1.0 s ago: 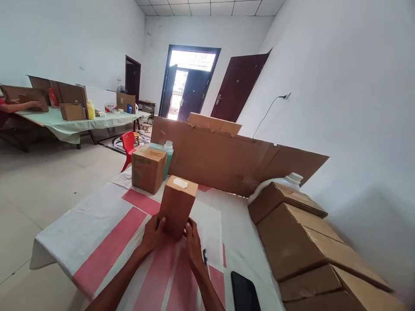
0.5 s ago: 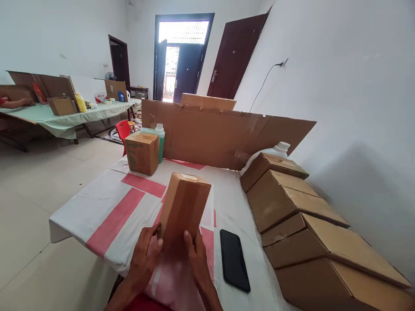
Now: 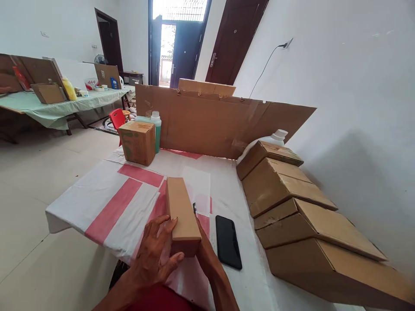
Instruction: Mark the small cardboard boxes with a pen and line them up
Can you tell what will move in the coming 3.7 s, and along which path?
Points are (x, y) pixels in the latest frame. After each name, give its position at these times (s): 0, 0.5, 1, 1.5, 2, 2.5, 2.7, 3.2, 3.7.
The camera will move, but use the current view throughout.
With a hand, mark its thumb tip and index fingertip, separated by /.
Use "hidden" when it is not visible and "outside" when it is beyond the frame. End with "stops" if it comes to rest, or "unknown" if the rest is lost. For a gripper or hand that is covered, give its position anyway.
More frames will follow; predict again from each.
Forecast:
long narrow cardboard box: (182, 218) (177, 208) (180, 251) (186, 255) (188, 257) (185, 257) (187, 257) stops
white pen with black grip: (195, 210) (195, 210) (195, 210) (195, 210) (199, 217) (204, 225) (260, 226) (256, 215) (201, 226)
left hand: (178, 252)/(176, 221) (160, 210)/(159, 184) (163, 206)/(166, 191) (186, 210)/(187, 196) (183, 211)/(183, 199) (190, 226)/(183, 197) (193, 230)/(188, 198) (192, 233)/(188, 199) (191, 228)/(187, 198)

